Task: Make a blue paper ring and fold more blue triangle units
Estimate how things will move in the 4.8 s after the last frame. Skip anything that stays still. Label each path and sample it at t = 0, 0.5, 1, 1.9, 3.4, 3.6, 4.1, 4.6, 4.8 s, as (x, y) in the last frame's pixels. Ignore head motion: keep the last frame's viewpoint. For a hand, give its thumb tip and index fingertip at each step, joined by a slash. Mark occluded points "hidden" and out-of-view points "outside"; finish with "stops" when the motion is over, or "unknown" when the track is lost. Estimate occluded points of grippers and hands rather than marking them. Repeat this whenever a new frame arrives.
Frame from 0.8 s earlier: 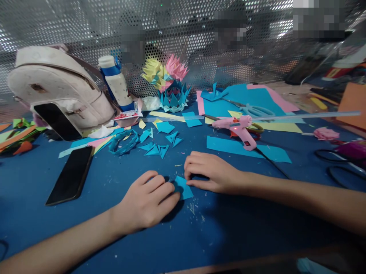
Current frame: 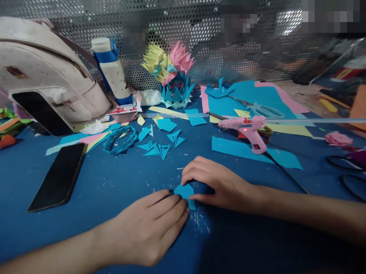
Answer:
left hand: (179, 230)/(191, 214) (178, 228)/(190, 210) (179, 226)/(191, 208) (176, 219)/(191, 206) (176, 220)/(190, 207) (177, 220)/(190, 207) (179, 228)/(190, 212) (177, 218)/(187, 202) (177, 217)/(187, 203)
right hand: (189, 198)/(183, 186) (193, 196)/(187, 194) (198, 197)/(188, 198) (195, 196)/(186, 197) (200, 195)/(184, 199) (201, 193)/(186, 194) (196, 192)/(187, 198) (195, 196)/(189, 201) (196, 195)/(190, 198)

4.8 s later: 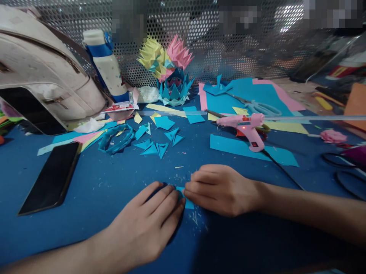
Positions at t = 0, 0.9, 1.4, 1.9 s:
right hand: (194, 195)/(188, 197) (195, 200)/(186, 195) (197, 199)/(200, 199) (193, 197)/(201, 195)

